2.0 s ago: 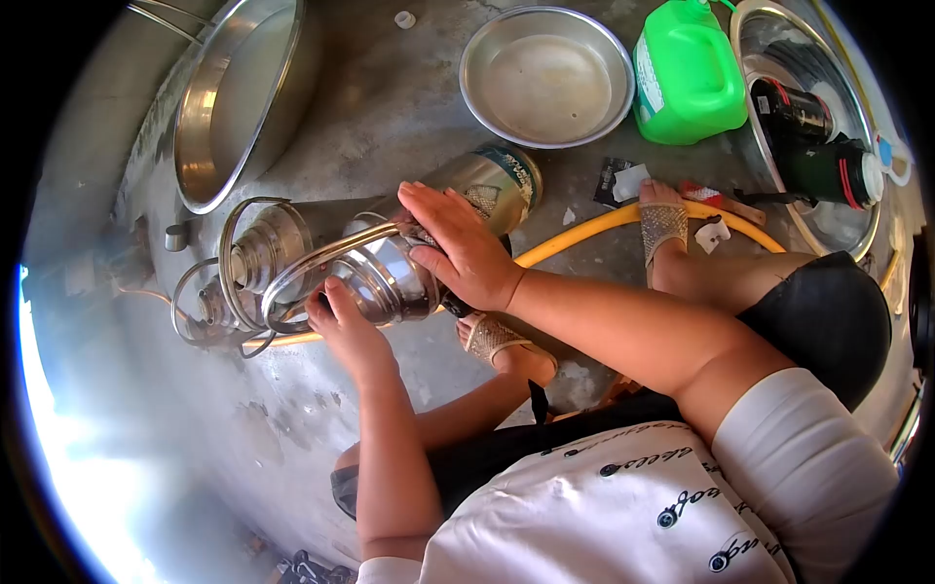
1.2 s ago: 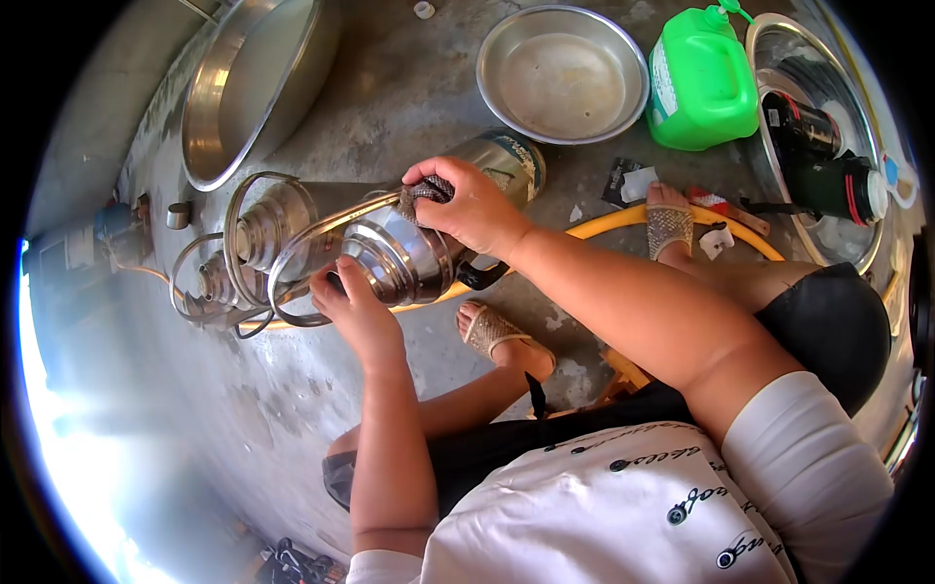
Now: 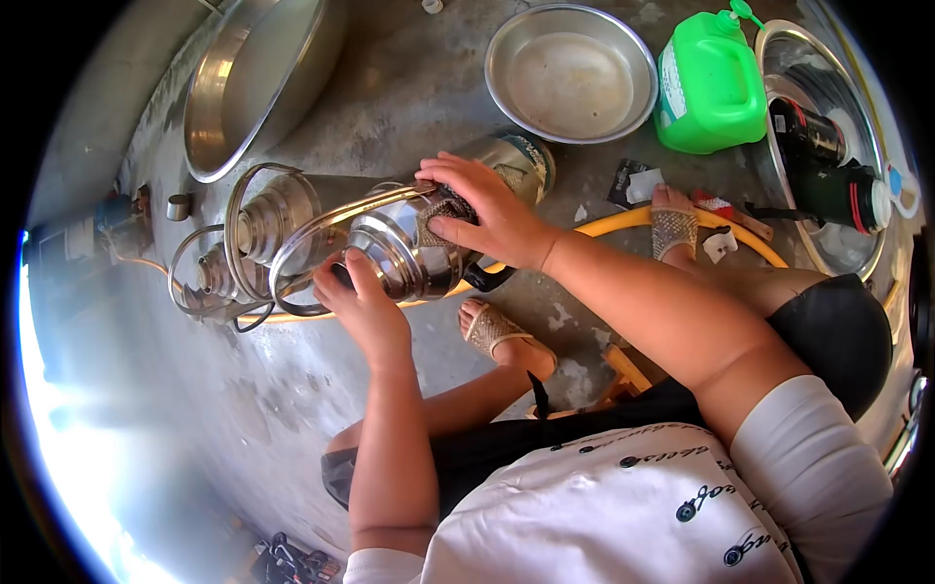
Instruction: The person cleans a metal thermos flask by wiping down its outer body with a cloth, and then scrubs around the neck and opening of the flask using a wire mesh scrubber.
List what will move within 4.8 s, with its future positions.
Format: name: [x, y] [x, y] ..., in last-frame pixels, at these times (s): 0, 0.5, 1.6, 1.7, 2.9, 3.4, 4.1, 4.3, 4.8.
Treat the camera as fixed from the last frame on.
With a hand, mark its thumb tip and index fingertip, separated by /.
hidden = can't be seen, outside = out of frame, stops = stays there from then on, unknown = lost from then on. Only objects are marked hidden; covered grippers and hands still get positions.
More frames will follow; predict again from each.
silver mesh scrubbing cloth: [443, 215] [436, 211] [498, 179] [505, 180] [473, 220] [452, 199] [463, 234] [519, 190] [520, 190]
left hand: [350, 249]/[340, 253] [350, 251]/[343, 252] [322, 271]/[331, 269] [322, 267]/[330, 266] [322, 257]/[329, 257] [321, 259]/[330, 258] [326, 255]/[331, 256] [326, 263]/[333, 261] [321, 266]/[327, 265]
right hand: [433, 224]/[427, 175] [441, 220]/[425, 178] [496, 156]/[501, 132] [506, 153]/[514, 132] [479, 262]/[422, 184] [466, 260]/[388, 207] [437, 208]/[424, 167] [505, 160]/[510, 130] [504, 157]/[504, 135]

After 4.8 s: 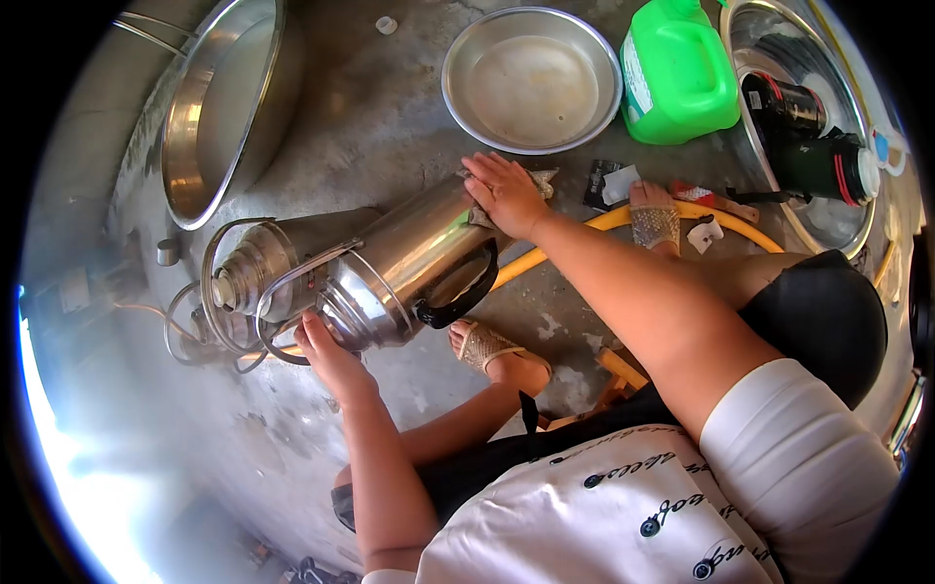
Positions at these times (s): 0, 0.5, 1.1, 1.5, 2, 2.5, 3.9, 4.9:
steel thermos flask with black handle: [416, 257] [420, 259] [434, 267] stops
silver mesh scrubbing cloth: [489, 210] [469, 216] [506, 184] [460, 241] [438, 217] [517, 195] [440, 247] [432, 250]
left hand: [303, 313]/[311, 308] [306, 312]/[315, 301] [325, 302]/[337, 305] [307, 308]/[314, 298] [309, 307]/[315, 299] [315, 306]/[320, 301] [319, 307]/[321, 298] [326, 303]/[326, 301]
right hand: [468, 179]/[467, 156] [427, 197]/[426, 177] [510, 158]/[516, 157] [433, 214]/[417, 200] [396, 285]/[363, 252] [511, 169]/[515, 155] [453, 263]/[452, 238] [425, 255]/[434, 229]

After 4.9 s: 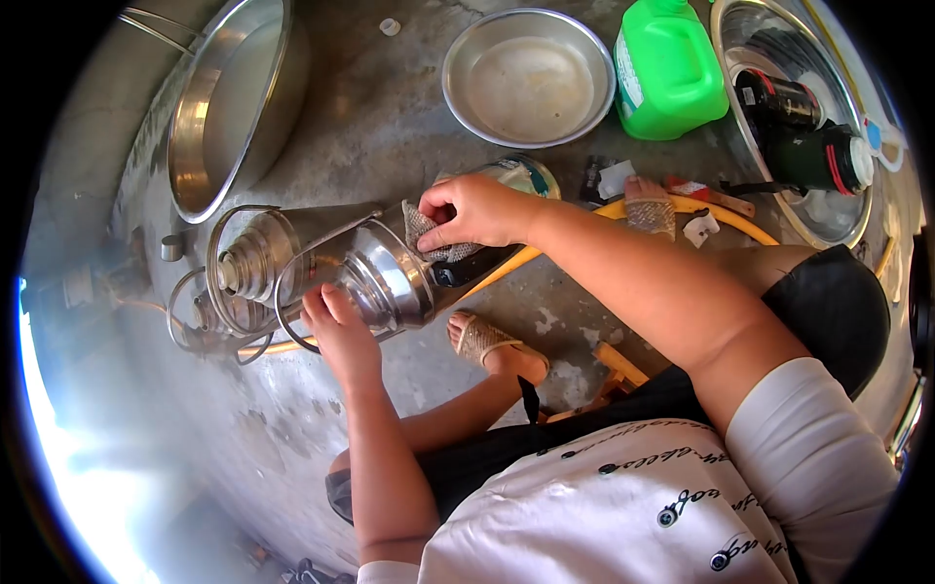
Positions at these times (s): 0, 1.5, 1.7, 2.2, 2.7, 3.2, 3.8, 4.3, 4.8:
silver mesh scrubbing cloth: [430, 234] [422, 259] [413, 251] [423, 249] [491, 214] [431, 190] [523, 180] [426, 244] [413, 278]
right hand: [423, 238]/[431, 215] [420, 277]/[413, 258] [412, 270]/[411, 249] [411, 262]/[416, 235] [465, 181]/[456, 177] [398, 225]/[393, 195] [524, 173]/[526, 158] [440, 250]/[429, 235] [418, 270]/[421, 261]

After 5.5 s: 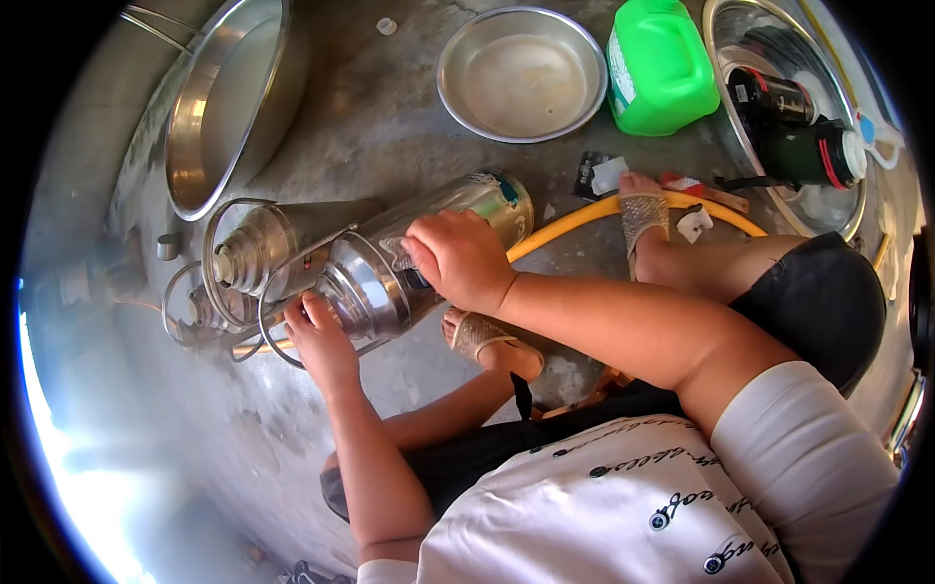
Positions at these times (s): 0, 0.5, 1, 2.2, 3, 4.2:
silver mesh scrubbing cloth: [400, 253] [389, 281] [451, 210] [513, 265] [509, 256] [461, 160]
left hand: [309, 289]/[305, 288] [296, 295]/[298, 290] [294, 294]/[301, 293] [291, 287]/[301, 289] stops
right hand: [407, 245]/[419, 239] [394, 288]/[391, 274] [461, 191]/[464, 189] [469, 243]/[455, 225] [472, 233]/[457, 227] [483, 185]/[473, 173]

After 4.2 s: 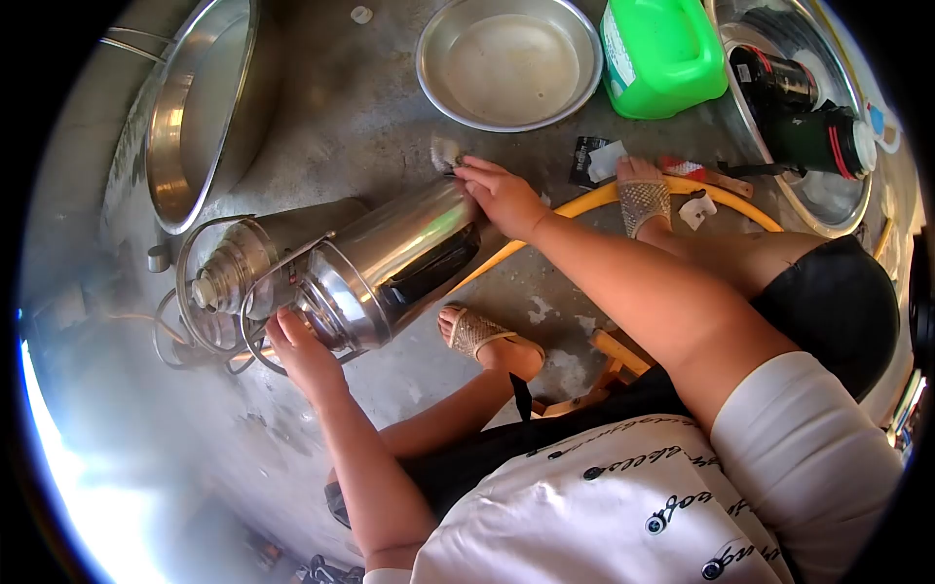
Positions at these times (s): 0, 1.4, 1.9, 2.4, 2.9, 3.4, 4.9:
silver mesh scrubbing cloth: [450, 158] [423, 186] [465, 141] [414, 160] [468, 142] [426, 159] [395, 205]
left hand: [281, 309]/[288, 306] [280, 309]/[290, 307] [308, 311]/[303, 302] [287, 317]/[291, 308] stops
right hand: [475, 183]/[464, 171] [459, 220]/[441, 205] [472, 167]/[464, 154] [444, 195]/[433, 170] [491, 172]/[479, 144] [452, 215]/[434, 175] [421, 230]/[396, 209]

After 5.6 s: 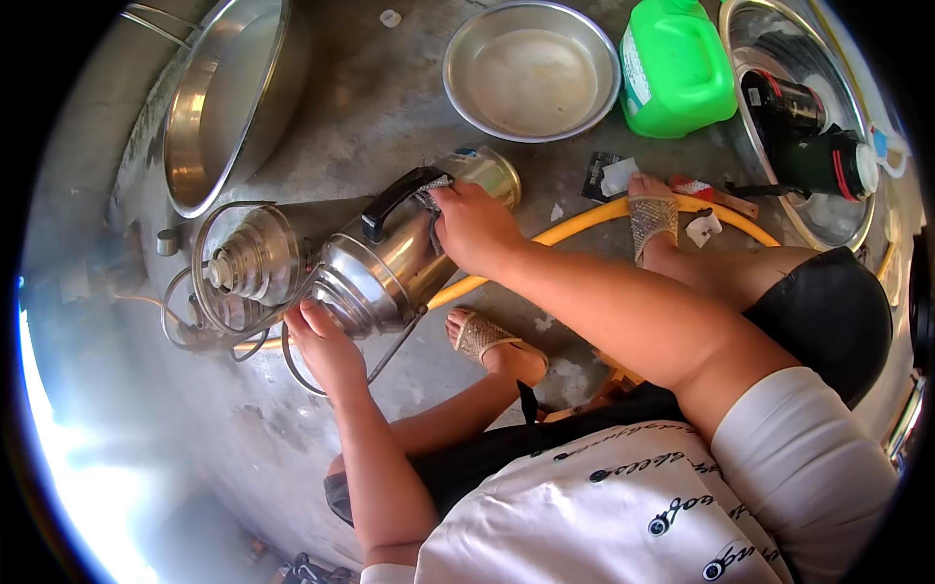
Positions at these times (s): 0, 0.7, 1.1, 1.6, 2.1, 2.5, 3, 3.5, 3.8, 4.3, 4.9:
silver mesh scrubbing cloth: [432, 199] [452, 184] [454, 185] [419, 237] [463, 185] [422, 227] [510, 177] [478, 158] [481, 172] [387, 244] [403, 260]
left hand: [304, 298]/[305, 295] [311, 290]/[311, 289] [313, 287]/[316, 290] [309, 285]/[313, 289] [317, 276]/[314, 278] [309, 283]/[311, 284] [305, 286]/[311, 293] [304, 287]/[309, 291] [305, 283]/[311, 287] [300, 294]/[303, 292] [298, 293]/[304, 293]
right hand: [448, 214]/[434, 191] [471, 212]/[454, 180] [479, 215]/[445, 183] [414, 234]/[392, 213] [478, 216]/[459, 180] [438, 271]/[425, 219] [505, 215]/[493, 184] [485, 193]/[471, 162] [479, 220]/[471, 181] [416, 293]/[384, 258] [440, 289]/[413, 266]

